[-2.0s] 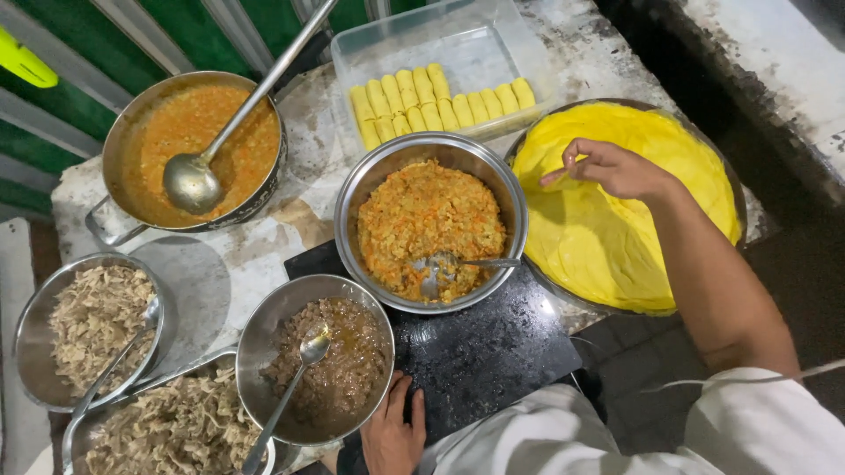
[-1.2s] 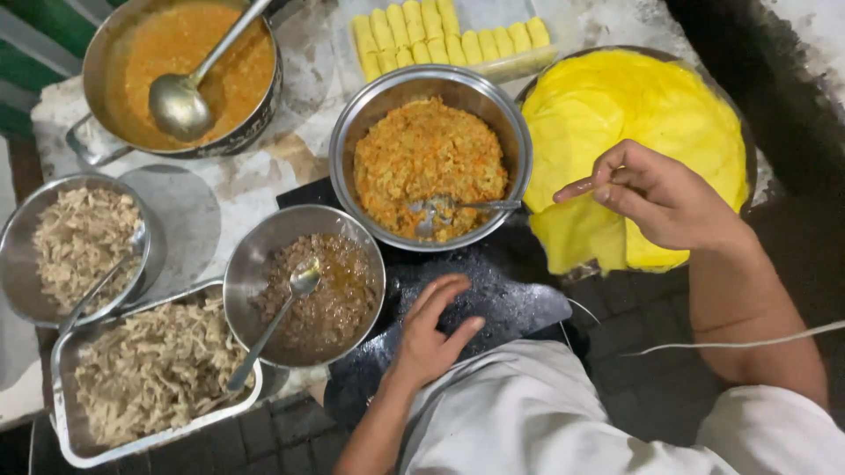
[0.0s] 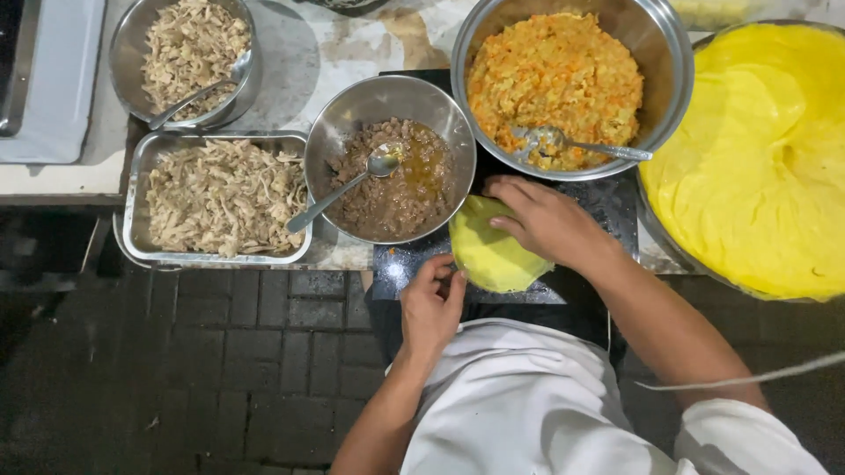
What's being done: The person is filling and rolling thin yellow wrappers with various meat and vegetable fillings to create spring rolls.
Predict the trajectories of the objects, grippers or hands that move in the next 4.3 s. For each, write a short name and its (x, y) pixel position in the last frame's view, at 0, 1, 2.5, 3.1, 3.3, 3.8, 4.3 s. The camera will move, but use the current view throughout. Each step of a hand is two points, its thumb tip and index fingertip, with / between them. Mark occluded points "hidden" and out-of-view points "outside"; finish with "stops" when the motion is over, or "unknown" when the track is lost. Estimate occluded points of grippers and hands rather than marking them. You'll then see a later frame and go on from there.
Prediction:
metal spoon with patterned handle: (585, 145) (585, 145) (555, 121) (536, 257) (552, 228) (596, 147) (558, 156)
dollop of orange vegetable filling: hidden hidden (520, 107) (513, 241) (517, 240) (511, 247) (507, 252)
left hand: (459, 275)/(451, 260) (480, 273)/(476, 245) (464, 255)/(462, 241) (511, 256)/(519, 242) (511, 256)/(524, 242) (504, 260)/(507, 243) (500, 262)/(503, 243)
right hand: (495, 221)/(486, 191) (577, 219)/(576, 207) (574, 121)/(572, 137) (557, 266)/(550, 264) (553, 268)/(550, 267) (617, 173)/(620, 158) (520, 265)/(516, 244)

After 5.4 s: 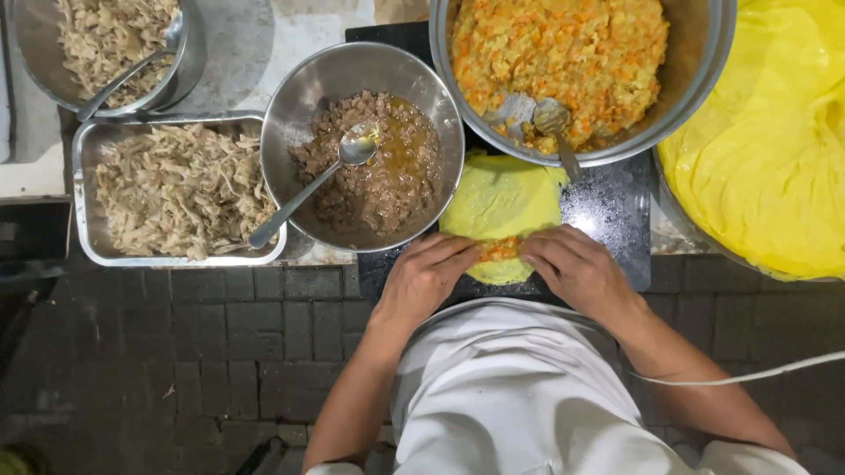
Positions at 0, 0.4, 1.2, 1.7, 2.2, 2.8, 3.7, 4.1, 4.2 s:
pinch of brown minced meat: hidden hidden hidden hidden hidden hidden (422, 208) (490, 239) (480, 240)
left hand: (477, 258)/(481, 253) (470, 261)/(473, 257) (435, 263)/(435, 258) (434, 256)/(425, 239) (437, 255)/(427, 241) (440, 252)/(430, 236) (438, 257)/(429, 246) (457, 257)/(450, 237) (469, 256)/(468, 232)
right hand: (522, 258)/(518, 249) (593, 242)/(589, 235) (414, 151)/(417, 156) (398, 210)/(400, 208) (384, 240)/(378, 231) (391, 239)/(384, 247) (426, 208)/(396, 195) (492, 250)/(472, 223) (483, 248)/(466, 233)

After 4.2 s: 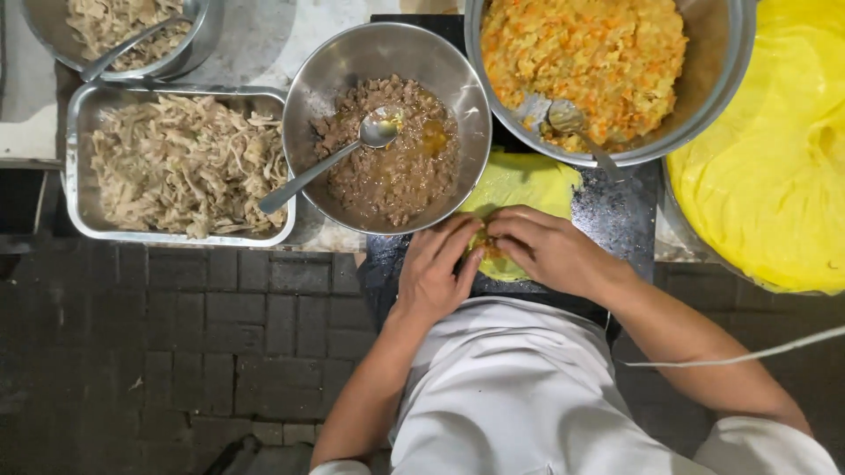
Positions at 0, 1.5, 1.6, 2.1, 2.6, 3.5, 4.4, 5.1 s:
pinch of brown minced meat: (491, 234) (510, 236) stops
left hand: (483, 247)/(484, 223) (494, 256)/(496, 239) (494, 256)/(495, 235) (491, 247)/(491, 232) (474, 237)/(479, 223) (499, 244)/(500, 235) (489, 247)/(488, 244) (488, 247)/(487, 241)
right hand: (495, 241)/(480, 225) (395, 215)/(389, 217) (398, 211)/(393, 218) (399, 232)/(391, 231) (419, 238)/(410, 233) (532, 230)/(512, 215) (457, 188)/(443, 184) (426, 221)/(429, 219)

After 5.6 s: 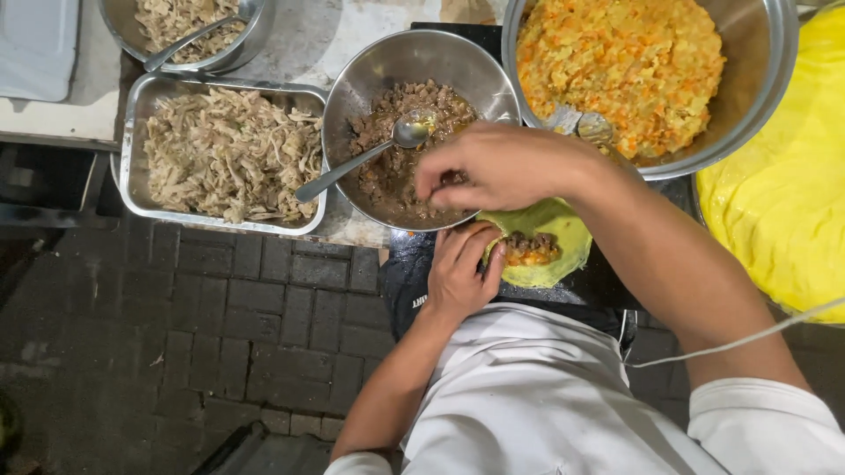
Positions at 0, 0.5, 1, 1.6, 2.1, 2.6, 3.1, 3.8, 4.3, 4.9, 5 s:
thin yellow wrapper: (536, 237) (536, 237) (536, 237) (536, 237) (536, 237) (536, 237) (536, 237) (544, 222) (547, 220) (550, 208) (549, 207)
left hand: (503, 245)/(501, 233) (525, 253)/(529, 230) (540, 268)/(538, 250) (521, 252)/(526, 243) (511, 244)/(516, 237) (510, 253)/(530, 245) (500, 246)/(508, 237) (523, 279)/(518, 280) (533, 274)/(525, 266) (527, 215)/(523, 214) (524, 217)/(519, 209)
right hand: (438, 203)/(428, 205) (548, 260)/(538, 249) (562, 257)/(556, 244) (562, 252)/(561, 236) (586, 251)/(592, 241) (578, 251)/(570, 238) (533, 235)/(544, 233) (570, 256)/(571, 242) (543, 287)/(559, 258) (556, 227)/(559, 219) (557, 228)/(560, 219)

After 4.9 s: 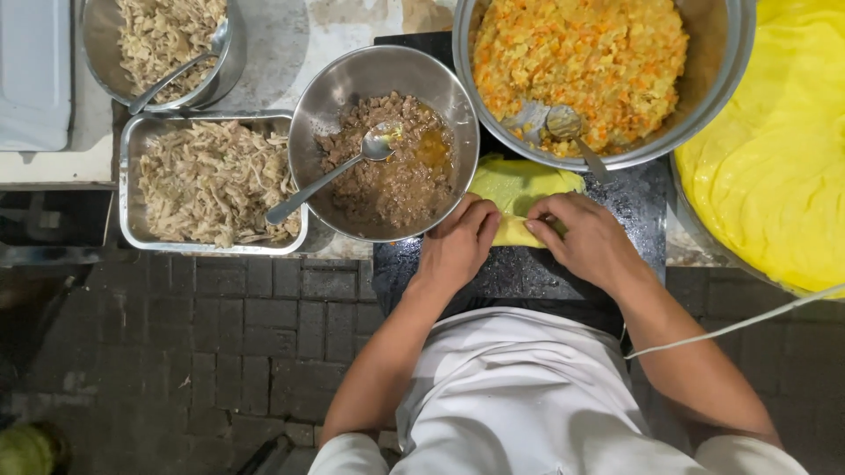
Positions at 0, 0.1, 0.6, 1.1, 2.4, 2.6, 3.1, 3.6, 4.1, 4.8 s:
thin yellow wrapper: (522, 205) (521, 204) (518, 199) (514, 205) (517, 204) (518, 203) (528, 197) (516, 196) (524, 188) (523, 187)
left hand: (498, 214)/(494, 213) (496, 216)/(490, 208) (489, 237)/(491, 221) (491, 252)/(492, 221) (505, 256)/(516, 238) (506, 247)/(524, 219) (516, 211)/(511, 170) (509, 236)/(502, 201) (509, 194)/(496, 181) (510, 210)/(506, 190)
right hand: (529, 223)/(532, 214) (531, 224)/(533, 214) (508, 242)/(491, 224) (521, 270)/(529, 211) (515, 256)/(515, 233) (516, 246)/(519, 212) (540, 210)/(560, 190) (525, 234)/(527, 200) (542, 192)/(544, 176) (537, 211)/(532, 190)

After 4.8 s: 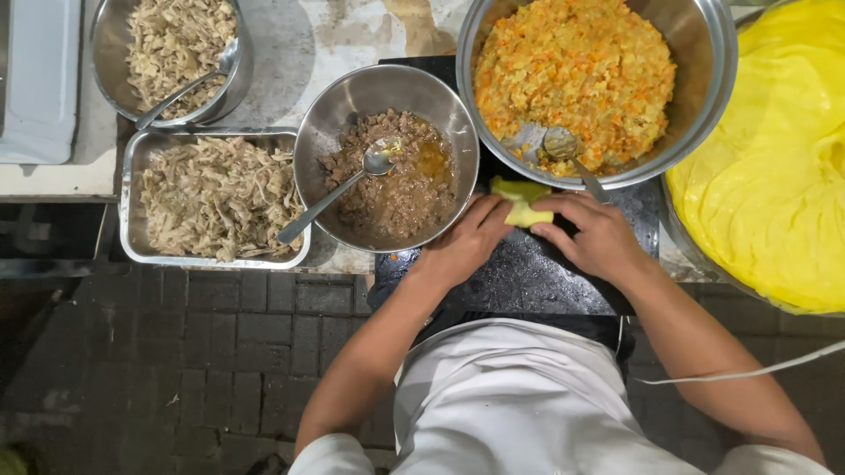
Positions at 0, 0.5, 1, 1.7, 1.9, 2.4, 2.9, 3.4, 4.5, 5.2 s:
thin yellow wrapper: (522, 205) (518, 256) (518, 251) (522, 277) (523, 288) stops
left hand: (510, 227)/(506, 208) (507, 280)/(509, 262) (502, 245)/(500, 223) (502, 285)/(517, 250) (505, 289)/(512, 279) (501, 288)/(507, 289) (499, 287)/(505, 289) (497, 295)/(497, 289) (513, 300)/(508, 288) (505, 295)/(499, 296)
right hand: (536, 227)/(531, 207) (537, 285)/(531, 266) (538, 244)/(539, 225) (527, 285)/(524, 260) (528, 298)/(530, 280) (522, 308)/(530, 296) (527, 307)/(528, 297) (527, 308)/(527, 304) stops

